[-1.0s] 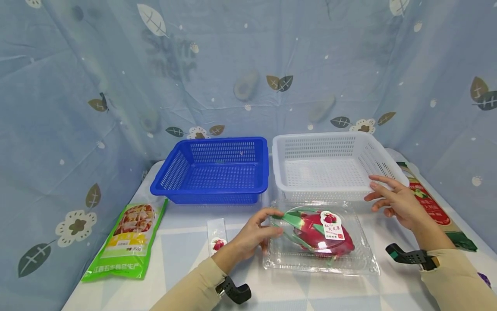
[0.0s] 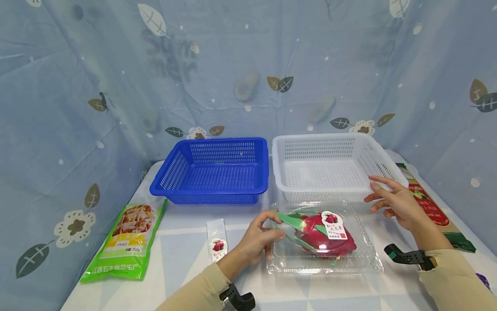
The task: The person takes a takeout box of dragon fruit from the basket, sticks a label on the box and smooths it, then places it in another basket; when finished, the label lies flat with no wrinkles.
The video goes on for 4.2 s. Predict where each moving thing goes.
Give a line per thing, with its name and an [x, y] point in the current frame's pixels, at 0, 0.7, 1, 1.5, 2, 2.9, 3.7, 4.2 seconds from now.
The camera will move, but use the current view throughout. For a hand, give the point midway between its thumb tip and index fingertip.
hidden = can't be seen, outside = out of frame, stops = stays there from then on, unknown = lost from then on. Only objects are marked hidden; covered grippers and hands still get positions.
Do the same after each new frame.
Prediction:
clear plastic takeout box of dragon fruit with label: [322, 237] [321, 241] [318, 245] [306, 234] [284, 189] [306, 151] [328, 158] [330, 164]
left hand: [279, 230] [274, 233] [269, 236] [254, 226] [234, 186] [271, 142] [302, 147] [307, 151]

